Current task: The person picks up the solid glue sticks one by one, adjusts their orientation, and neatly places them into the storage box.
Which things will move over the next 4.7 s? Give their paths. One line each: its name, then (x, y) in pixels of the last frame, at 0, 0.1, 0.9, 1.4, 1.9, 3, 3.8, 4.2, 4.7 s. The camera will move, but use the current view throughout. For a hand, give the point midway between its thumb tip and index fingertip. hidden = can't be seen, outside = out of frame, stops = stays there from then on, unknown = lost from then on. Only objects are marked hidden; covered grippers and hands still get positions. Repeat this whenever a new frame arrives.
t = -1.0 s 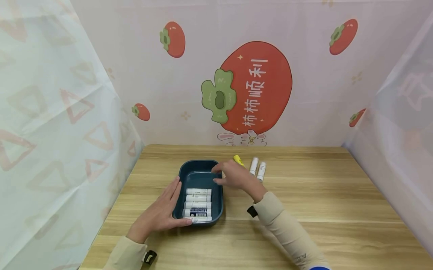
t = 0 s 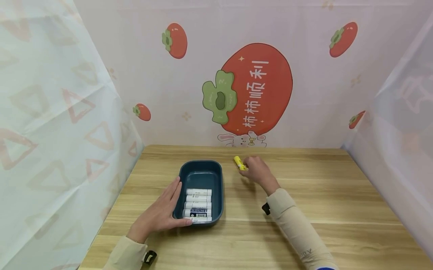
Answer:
yellow glue stick: (241, 164) (240, 164) (238, 163) (237, 161) (230, 157) (201, 178) (199, 185) stops
right hand: (238, 170) (238, 170) (238, 169) (235, 166) (231, 161) (203, 179) (200, 186) (202, 189) (201, 183)

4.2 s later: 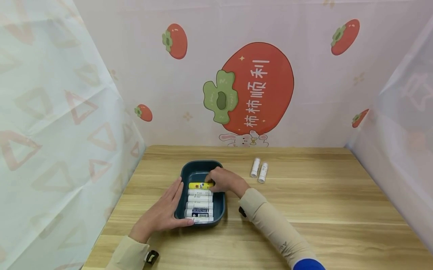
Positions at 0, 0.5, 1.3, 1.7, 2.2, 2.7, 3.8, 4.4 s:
white glue stick: (263, 173) (263, 173) (263, 173) (263, 173) (264, 171) (268, 169) (261, 154) (236, 158)
right hand: (203, 189) (202, 183) (244, 169) (261, 176) (260, 180) (270, 179) (265, 158) (241, 161)

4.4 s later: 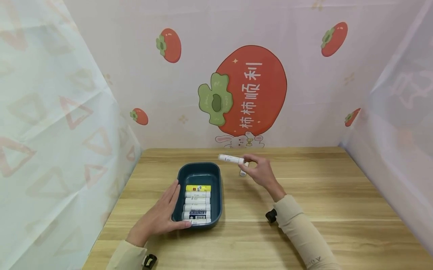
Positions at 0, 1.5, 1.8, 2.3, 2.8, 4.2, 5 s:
white glue stick: (231, 159) (197, 179) stops
right hand: (236, 162) (199, 180) (202, 182) (205, 186) (207, 172) (243, 172) (244, 173)

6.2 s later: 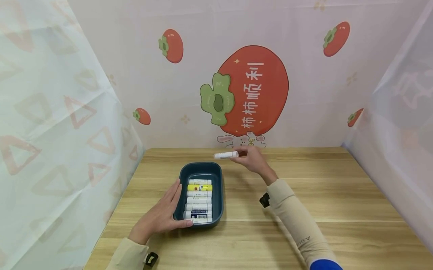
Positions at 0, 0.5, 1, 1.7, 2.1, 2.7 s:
white glue stick: (226, 155) (209, 165) (201, 171) (200, 174) (199, 176) hidden
right hand: (228, 157) (210, 166) (201, 172) (200, 175) (203, 178) unknown

